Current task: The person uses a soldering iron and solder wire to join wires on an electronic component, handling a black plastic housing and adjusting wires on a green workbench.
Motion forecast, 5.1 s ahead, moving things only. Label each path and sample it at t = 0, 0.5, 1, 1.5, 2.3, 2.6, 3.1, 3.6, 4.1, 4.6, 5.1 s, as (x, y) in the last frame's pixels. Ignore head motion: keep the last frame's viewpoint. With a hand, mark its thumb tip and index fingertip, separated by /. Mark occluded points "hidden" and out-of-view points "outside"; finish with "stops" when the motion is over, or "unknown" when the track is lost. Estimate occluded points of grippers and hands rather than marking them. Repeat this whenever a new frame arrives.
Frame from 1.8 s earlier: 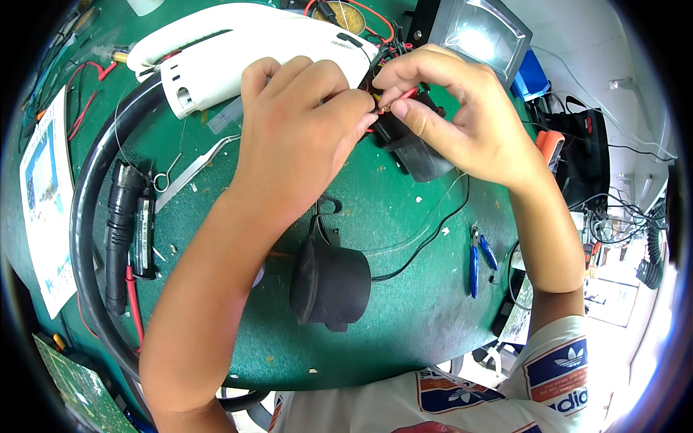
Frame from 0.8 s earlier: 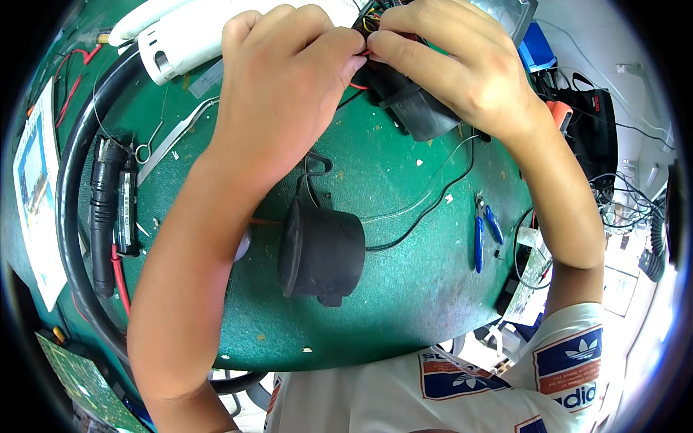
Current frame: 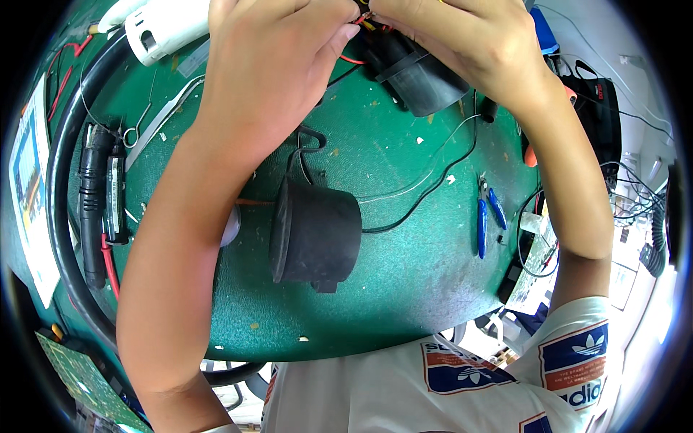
red connector wires: (366, 15) (361, 17) (350, 18) (362, 19) (364, 20) (361, 21) (383, 20) (368, 29) (409, 19) stops
left hand: (355, 28)/(355, 17) (356, 26)/(353, 15) (367, 6)/outside (359, 24)/(352, 15) (357, 23)/(353, 17) (357, 25)/(354, 17) (358, 37)/(356, 21) (356, 43)/(355, 28) (325, 56)/(349, 7) unknown
right hand: (404, 19)/outside (385, 17)/(385, 1) (379, 23)/(383, 12) (386, 18)/outside (389, 26)/(385, 5) (385, 20)/(385, 6) (400, 36)/(395, 6) (394, 27)/(410, 32) (454, 5)/outside (459, 102)/(470, 39) (595, 184)/(594, 161)

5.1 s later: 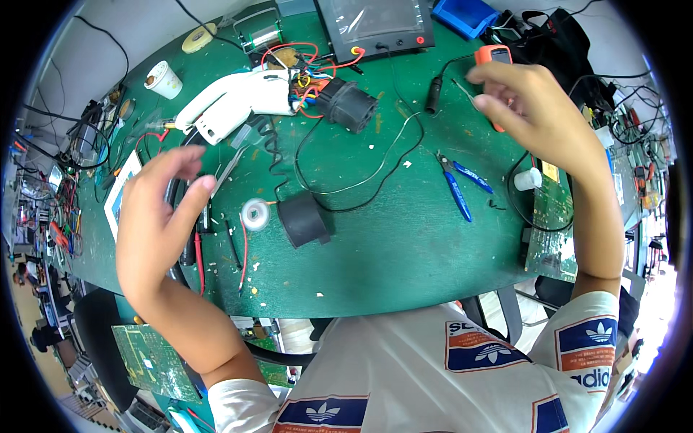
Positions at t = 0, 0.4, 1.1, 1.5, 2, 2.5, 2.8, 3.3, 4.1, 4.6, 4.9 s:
soldering iron: hidden (561, 157) (561, 157) (559, 159) (558, 156) (559, 159) (557, 159) (588, 188) (600, 170) (541, 148) (530, 147)
thin silver solder wire: (379, 169) (379, 169) (379, 169) (379, 169) (379, 169) (379, 169) (379, 169) (379, 169) (379, 169) (379, 169) (349, 136)
black round plastic cap: (303, 220) (303, 220) (303, 220) (303, 220) (303, 220) (303, 220) (303, 220) (303, 220) (276, 203) (213, 226) (213, 226)
left hand: (206, 183)/(195, 154) (227, 272)/(221, 243) (277, 314)/(275, 294) (245, 285)/(237, 262) (231, 277)/(222, 257) (164, 152)/(153, 138) (201, 141)/(191, 126) (270, 190)/(263, 174) (282, 210)/(275, 182) (301, 190)/(289, 167) (335, 152)/(335, 137)
right hand: (486, 101)/(481, 85) (579, 141)/(573, 129) (570, 158)/(576, 164) (561, 170)/(567, 164) (565, 173)/(569, 166) (574, 179)/(578, 168) (559, 178)/(565, 169) (582, 219)/(587, 206) (623, 255)/(606, 185) (595, 191)/(552, 151) (549, 171)/(544, 156)

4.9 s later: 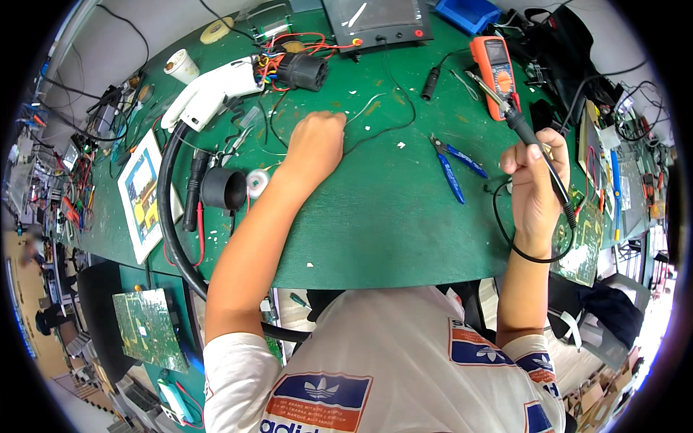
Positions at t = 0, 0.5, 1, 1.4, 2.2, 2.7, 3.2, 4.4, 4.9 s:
soldering iron: (521, 127) (491, 94) (331, 73) (325, 61) (310, 59) (268, 65) (237, 65) (343, 43) (332, 61)
thin silver solder wire: (353, 118) (210, 116) (199, 136) (197, 136) (241, 75) (251, 86) (239, 71) (196, 117) (203, 123)
left hand: (339, 132)/(341, 119) (198, 90)/(205, 82) (209, 95)/(212, 96) (200, 90)/(207, 93) (224, 98)/(236, 101) (242, 97)/(252, 102) (229, 91)/(238, 98) (205, 81)/(205, 83) (215, 88)/(214, 92)
right hand: (540, 148)/(535, 136) (559, 116)/(503, 89) (330, 71)/(331, 68) (338, 45)/(315, 54) (298, 72)/(309, 50) (287, 100)/(283, 82) (280, 139)/(301, 107) (337, 44)/(345, 37) (323, 69)/(329, 54)

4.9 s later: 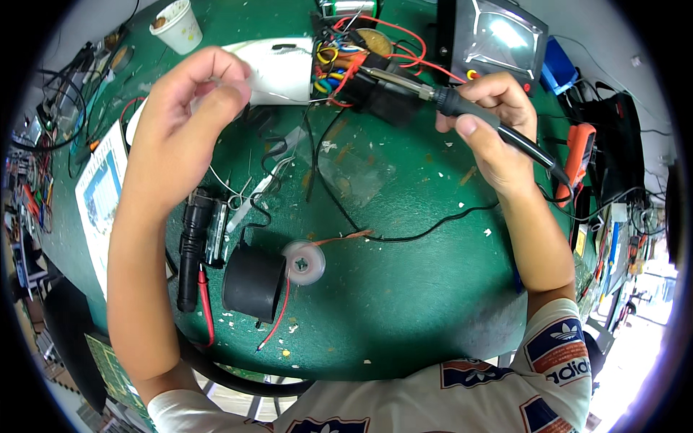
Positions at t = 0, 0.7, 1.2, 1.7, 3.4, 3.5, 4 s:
soldering iron: (460, 106) (442, 113) (440, 115) (436, 116) (439, 119) (439, 119) (442, 125)
left hand: (242, 89)/(236, 95) (221, 94)/(223, 96) (215, 87)/(225, 84) (218, 91)/(227, 86) (233, 103)/(236, 101) (233, 104)/(234, 103) (227, 100)/(227, 99)
right hand: (455, 121)/(463, 94) (457, 136)/(449, 102) (456, 130)/(448, 102) (451, 137)/(446, 105) (447, 134)/(449, 105) (448, 137)/(448, 107) (460, 147)/(454, 111)

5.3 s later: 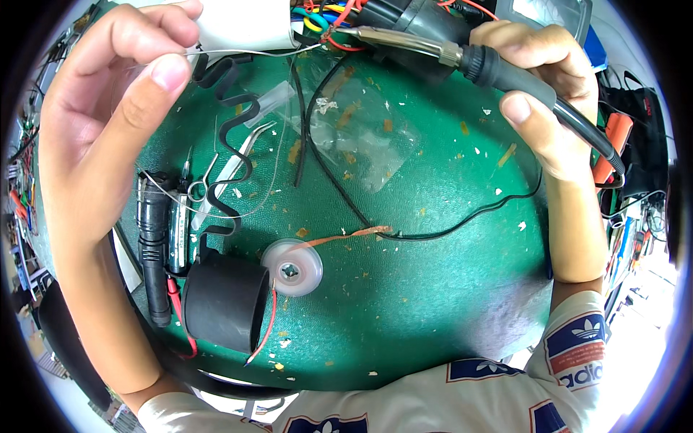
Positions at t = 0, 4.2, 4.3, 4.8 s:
thin silver solder wire: (165, 193) hidden (176, 203) (195, 201)
right hand: (512, 115)/(509, 56) (516, 109)/(510, 56) (528, 105)/(514, 51) (516, 103)/(513, 59)

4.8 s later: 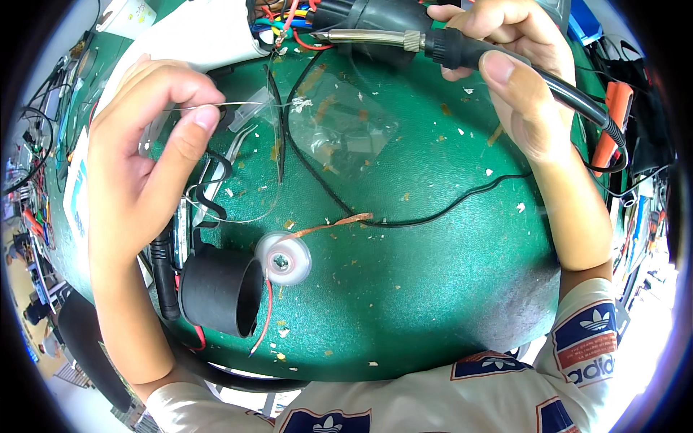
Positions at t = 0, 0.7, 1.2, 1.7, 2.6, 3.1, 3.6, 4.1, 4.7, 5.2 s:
soldering iron: (468, 52) (485, 54) (487, 60) (479, 56) (456, 53) (456, 52) (456, 53) (459, 54) (427, 99) (425, 98)
thin silver solder wire: (188, 199) (208, 216) (199, 221) (168, 216) (170, 197) (174, 197) (178, 197) (178, 197) (169, 200) (171, 198)
left hand: (200, 114)/(194, 107) (230, 112)/(218, 101) (232, 130)/(226, 97) (189, 113)/(197, 91) (187, 78)/(195, 58) (203, 68)/(204, 60) (203, 64)/(203, 59) (207, 63)/(206, 58) (190, 69)/(190, 67) (183, 72)/(188, 67)
right hand: (481, 74)/(476, 30) (504, 62)/(477, 26) (502, 76)/(479, 29) (498, 78)/(475, 21) (473, 70)/(462, 30) (465, 70)/(457, 31) (464, 72)/(459, 31) (467, 79)/(462, 31) (422, 117)/(422, 97) (424, 124)/(414, 111)

